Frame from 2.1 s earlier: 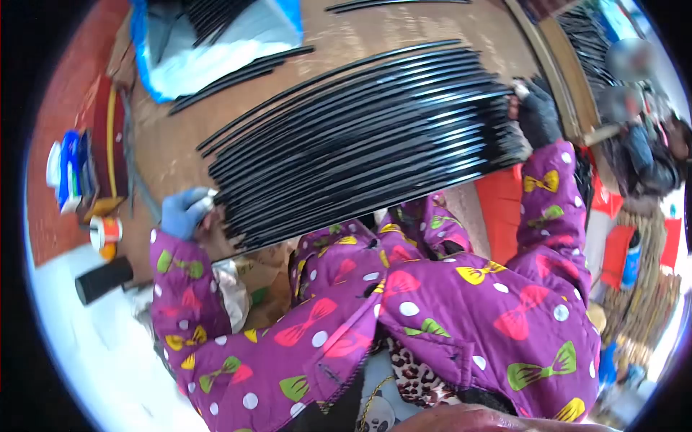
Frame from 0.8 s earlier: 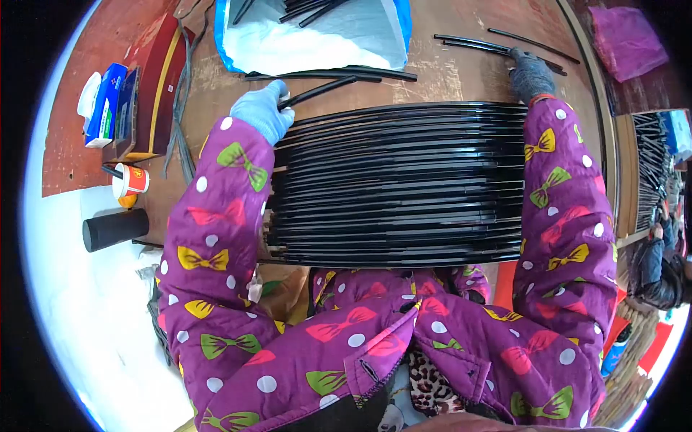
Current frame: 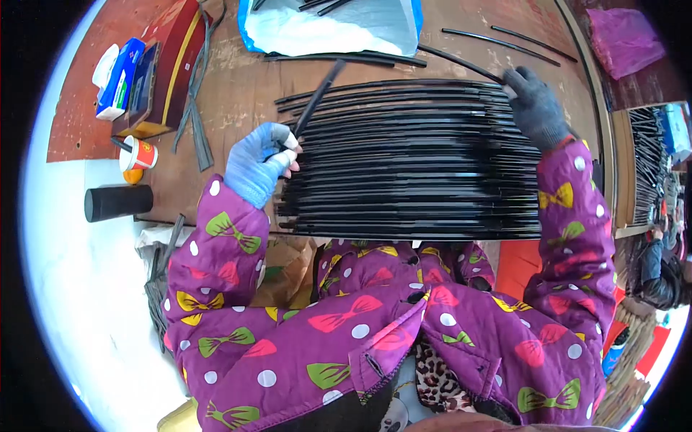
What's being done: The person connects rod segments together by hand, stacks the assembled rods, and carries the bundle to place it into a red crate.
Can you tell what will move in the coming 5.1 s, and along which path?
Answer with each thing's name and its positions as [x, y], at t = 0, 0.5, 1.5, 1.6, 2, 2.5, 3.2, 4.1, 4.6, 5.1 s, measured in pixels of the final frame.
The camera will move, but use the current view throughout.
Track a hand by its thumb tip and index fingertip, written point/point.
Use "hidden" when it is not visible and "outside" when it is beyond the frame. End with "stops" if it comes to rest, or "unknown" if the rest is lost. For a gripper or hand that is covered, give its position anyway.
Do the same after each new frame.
black tube segment: [311, 108] [333, 115] [329, 120] [347, 124] [350, 133] [357, 144] [360, 147] [370, 163] [358, 167] [315, 180]
thin glossy black rod segment: [492, 77] [482, 126] [477, 153] [476, 156] [477, 165] [473, 177] [467, 176] [468, 180] [481, 168] [424, 192]
left hand: [291, 152]/[289, 141] [301, 152]/[308, 120] [302, 138]/[308, 118] [308, 143]/[318, 122] [320, 152]/[321, 133] [321, 158]/[327, 141] [322, 159]/[329, 147] [350, 171]/[351, 156] [336, 173]/[338, 160] [380, 184]/[379, 166]
right hand: [512, 95]/[502, 75] [508, 140]/[503, 125] [506, 168]/[500, 153] [505, 172]/[499, 155] [506, 177]/[502, 161] [504, 176]/[499, 161] [507, 172]/[504, 159] [457, 171]/[455, 148] [558, 145]/[546, 142] [454, 178]/[448, 175]

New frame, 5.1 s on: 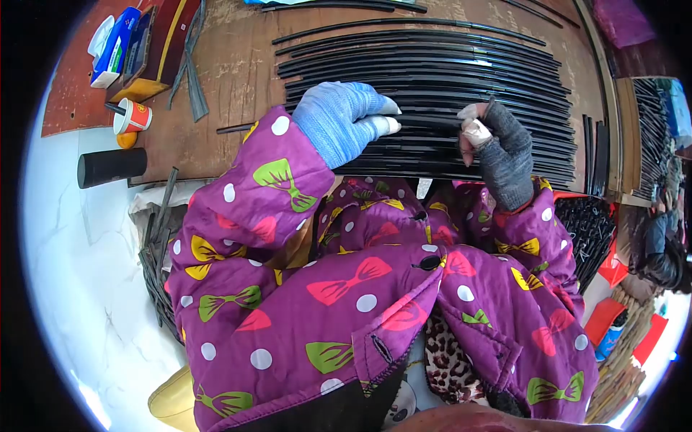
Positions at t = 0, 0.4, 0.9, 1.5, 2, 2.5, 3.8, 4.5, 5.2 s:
black tube segment: [319, 122] [349, 119] [358, 108] hidden hidden hidden hidden hidden hidden
thin glossy black rod segment: [446, 122] [491, 120] [487, 114] hidden hidden hidden hidden hidden hidden
black tube segment: [330, 4] [330, 4] [330, 4] [330, 4] [341, 9] [345, 15] [373, 66] [376, 81] [360, 89]
thin glossy black rod segment: [530, 10] [530, 10] [530, 10] [530, 10] [530, 10] outside [511, 40] [497, 67] [394, 51]
left hand: [389, 126]/[389, 108] [317, 123]/[314, 119] [308, 111]/[310, 107] [285, 101]/[283, 94] [324, 20]/[329, 7] [322, 27]/[322, 16] [352, 73]/[353, 59] [349, 85]/[355, 78] [349, 98]/[354, 83]
right hand: [471, 122]/[463, 120] [561, 129]/[547, 118] [548, 127]/[542, 120] [583, 134]/[578, 130] [545, 63]/[547, 64] [510, 15]/outside [503, 79]/[495, 63] [576, 91]/[570, 81] [527, 102]/[514, 96]

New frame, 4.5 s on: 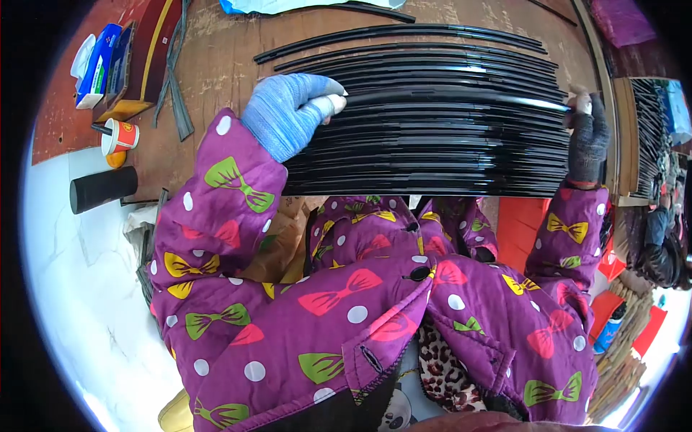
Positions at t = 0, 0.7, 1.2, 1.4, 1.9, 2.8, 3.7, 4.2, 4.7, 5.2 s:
black tube segment: [362, 98] [344, 109] [303, 117] [300, 126] [356, 119] [358, 94] hidden hidden hidden hidden
thin glossy black rod segment: [508, 100] [462, 111] [453, 117] [451, 120] [487, 119] [534, 114] hidden hidden hidden hidden
black tube segment: [374, 10] [374, 10] [374, 10] [374, 10] [374, 10] [374, 10] [365, 15] [364, 22] [339, 35] [351, 57]
thin glossy black rod segment: [549, 10] [549, 10] [549, 10] [549, 10] [549, 10] [549, 10] [549, 10] [584, 25] [551, 22] [544, 84]
left hand: [335, 102]/[341, 92] [336, 115]/[340, 98] [291, 124]/[298, 108] [291, 120]/[294, 107] [307, 122]/[309, 118] [245, 115]/[247, 112] [345, 17]/outside [343, 23]/[345, 7] [315, 43]/[317, 29] [332, 72]/[335, 49]
right hand: [581, 98]/[574, 86] [530, 114]/[516, 106] [549, 125]/[533, 116] [546, 124]/[532, 118] [536, 123]/[525, 115] [585, 129]/[578, 124] [582, 33]/[583, 21] [571, 27]/[566, 10] [543, 32]/[534, 17] [525, 92]/[524, 75]

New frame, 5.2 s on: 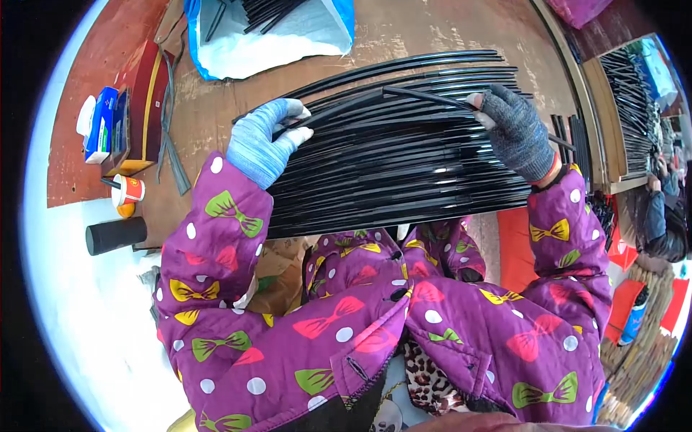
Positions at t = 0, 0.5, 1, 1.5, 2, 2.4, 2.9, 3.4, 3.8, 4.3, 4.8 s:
black tube segment: [319, 117] [335, 123] [335, 133] [335, 144] [347, 154] [329, 163] [332, 160] [332, 161] [336, 154] [328, 152] hidden
thin glossy black rod segment: [481, 108] [479, 123] [476, 132] [477, 129] [480, 146] [432, 154] [467, 153] [468, 151] [470, 141] [501, 125] hidden
left hand: [302, 134]/[302, 114] [306, 131]/[311, 124] [320, 145]/[321, 129] [313, 157]/[314, 146] [328, 168]/[332, 154] [368, 168]/[372, 153] [307, 169]/[305, 160] [287, 176]/[291, 168] [281, 172]/[284, 166] [251, 178]/[256, 176] [252, 173]/[254, 165]
right hand: [481, 116]/[476, 100] [485, 130]/[480, 114] [474, 132]/[467, 119] [543, 109]/[550, 93] [541, 122]/[525, 125] [450, 151]/[444, 140] [519, 139]/[509, 136] [527, 134]/[518, 131] [537, 126]/[527, 123] [567, 111]/[564, 114] [562, 128]/[561, 127]

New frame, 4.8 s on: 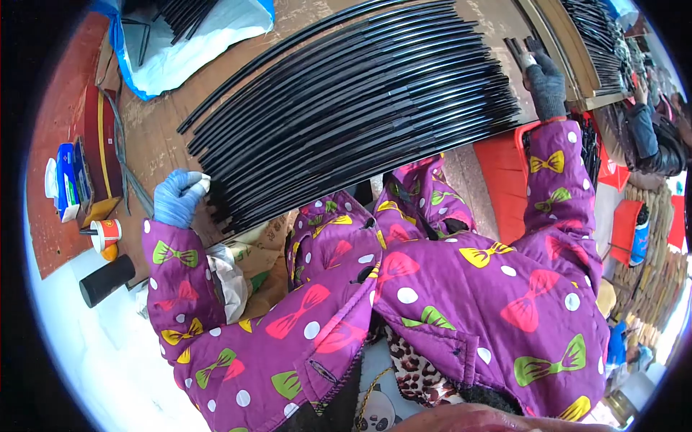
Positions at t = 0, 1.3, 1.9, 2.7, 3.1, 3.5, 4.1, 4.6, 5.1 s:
bundle of long black rods: [351, 106] [351, 106] [351, 106] [351, 106] [351, 106] [351, 106] [351, 106] [351, 106] [268, 140]
left hand: [203, 184]/[203, 175] [308, 48]/[315, 33] [301, 43]/[287, 32] [238, 181]/[236, 172] [275, 227]/[274, 215] [322, 227]/[321, 215] [356, 217]/[362, 204] [383, 158]/[391, 161] [384, 152]/[393, 173]
right hand: [525, 58]/[524, 58] [517, 106]/[519, 114] [497, 120]/[493, 117] [434, 159]/[442, 148] [426, 161]/[428, 146] [426, 152]/[427, 135] [428, 160]/[429, 141] [355, 67]/[355, 45] [314, 18]/[303, 10]

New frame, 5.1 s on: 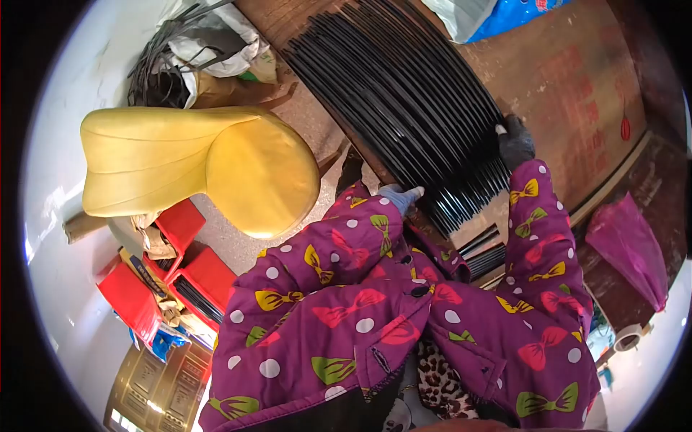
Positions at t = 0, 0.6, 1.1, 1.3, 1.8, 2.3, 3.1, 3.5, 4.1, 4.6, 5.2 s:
bundle of long black rods: [402, 103] [381, 107] [374, 107] [373, 108] [369, 111] [374, 111] [376, 118] [370, 136] [270, 185] [203, 268] [188, 324]
left hand: [418, 188]/[402, 193] [423, 190]/[391, 194] [430, 191]/[406, 186] [427, 195]/[404, 189] [425, 195]/[410, 186] [429, 200]/[409, 187] [423, 209]/[413, 192] [423, 218]/[417, 200] [392, 242]/[388, 219] [326, 280]/[323, 249] [223, 337]/[223, 314]
right hand: [499, 126]/[504, 115] [462, 157]/[473, 145] [434, 177]/[462, 152] [437, 178]/[463, 153] [430, 185]/[445, 161] [432, 193]/[439, 173] [429, 201]/[427, 180] [427, 219]/[427, 189] [398, 235]/[382, 200] [307, 279]/[276, 247] [219, 324]/[199, 306]

